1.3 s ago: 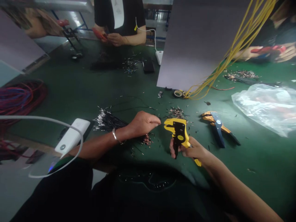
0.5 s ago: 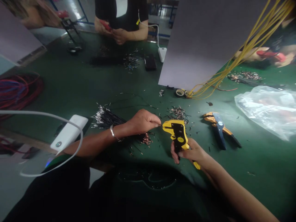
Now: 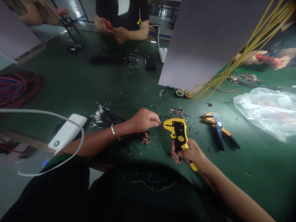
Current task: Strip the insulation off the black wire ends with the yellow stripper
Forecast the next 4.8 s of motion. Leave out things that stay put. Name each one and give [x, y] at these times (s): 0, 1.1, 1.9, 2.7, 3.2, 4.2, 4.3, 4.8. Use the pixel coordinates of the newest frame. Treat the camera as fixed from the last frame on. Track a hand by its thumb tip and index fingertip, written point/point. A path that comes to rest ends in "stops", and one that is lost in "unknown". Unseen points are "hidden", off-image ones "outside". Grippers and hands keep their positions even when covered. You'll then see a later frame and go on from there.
yellow and black wire stripper: [179, 134] [177, 134] [194, 128] [180, 132] [182, 131] [177, 136] stops
thin black wire: [161, 124] [163, 125] [161, 118] [162, 122] [162, 123] [160, 126] stops
right hand: [178, 156]/[175, 151] [176, 150]/[173, 146] [186, 146]/[184, 140] [180, 154]/[170, 143] [182, 155]/[172, 145] [180, 158]/[170, 151] stops

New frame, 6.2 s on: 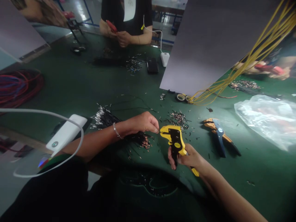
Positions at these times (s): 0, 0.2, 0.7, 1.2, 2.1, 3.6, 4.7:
thin black wire: [159, 131] [159, 131] [160, 130] [159, 126] stops
left hand: [158, 132]/[158, 133] [158, 132]/[158, 133] [159, 131]/[160, 132] [158, 126]/[157, 128] [158, 125]/[156, 127] stops
right hand: [178, 163]/[170, 157] [176, 163]/[171, 158] [175, 159]/[173, 156] [179, 159]/[175, 156] [178, 156]/[174, 152] stops

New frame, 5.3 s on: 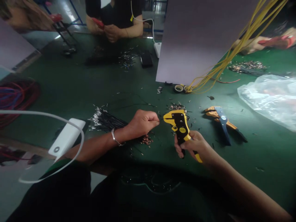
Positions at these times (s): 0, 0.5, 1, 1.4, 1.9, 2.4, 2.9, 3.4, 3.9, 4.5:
yellow and black wire stripper: [181, 126] [179, 128] [181, 126] [194, 121] [183, 127] [183, 126] [180, 130] [179, 131] [178, 132] [177, 133]
thin black wire: [160, 122] [157, 116] [158, 116] [157, 116] [156, 117] [159, 119] [160, 122] [159, 122] stops
left hand: [157, 121]/[155, 125] [155, 118]/[155, 121] [156, 118]/[155, 120] [155, 117]/[154, 119] [157, 116]/[153, 118] [158, 119]/[158, 120] [158, 123]/[161, 123] [158, 123]/[159, 124] [157, 123]/[158, 124] [157, 122]/[156, 123]
right hand: [181, 148]/[176, 144] [179, 149]/[174, 145] [182, 149]/[176, 143] [188, 142]/[183, 137] [184, 149]/[175, 140] [185, 148]/[174, 139] [184, 154]/[172, 145] [181, 153]/[173, 148] [176, 153]/[174, 149] [174, 152]/[173, 150]

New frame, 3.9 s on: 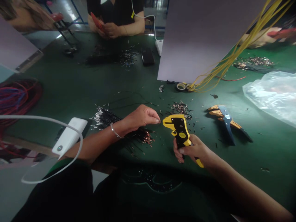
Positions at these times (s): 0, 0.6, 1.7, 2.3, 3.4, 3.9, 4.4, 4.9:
yellow and black wire stripper: [180, 131] [180, 132] [185, 124] [187, 125] [185, 126] [179, 120] [169, 117] [167, 119]
thin black wire: [160, 121] [160, 120] [157, 115] [158, 115] [159, 116] [160, 119] [160, 122] [159, 122]
left hand: [160, 122]/[160, 123] [159, 121]/[158, 121] [158, 116]/[156, 117] [155, 115]/[154, 118] [156, 117]/[156, 121] [157, 119]/[158, 124] [157, 121]/[158, 126] [156, 122]/[159, 126]
right hand: [178, 152]/[177, 149] [176, 152]/[175, 149] [185, 147]/[178, 139] [185, 147]/[177, 137] [182, 149]/[174, 137] [175, 141]/[169, 132] [165, 135]/[164, 131] [170, 132]/[168, 122]

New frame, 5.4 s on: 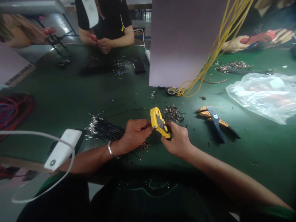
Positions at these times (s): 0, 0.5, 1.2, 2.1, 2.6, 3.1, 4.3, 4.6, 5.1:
yellow and black wire stripper: [160, 123] [161, 124] [162, 123] [175, 125] [175, 129] [174, 138] [189, 136] stops
thin black wire: [152, 127] [153, 127] [155, 124] [152, 120] stops
left hand: [150, 127]/[154, 131] [152, 127]/[153, 132] [154, 126]/[156, 128] [151, 122]/[152, 124] [151, 121]/[151, 123] [150, 120]/[149, 120] stops
right hand: [164, 135]/[162, 127] [164, 135]/[163, 129] [164, 132]/[166, 134] [172, 142]/[169, 138] [174, 150]/[167, 142] [169, 150]/[165, 144] [175, 144]/[172, 142] stops

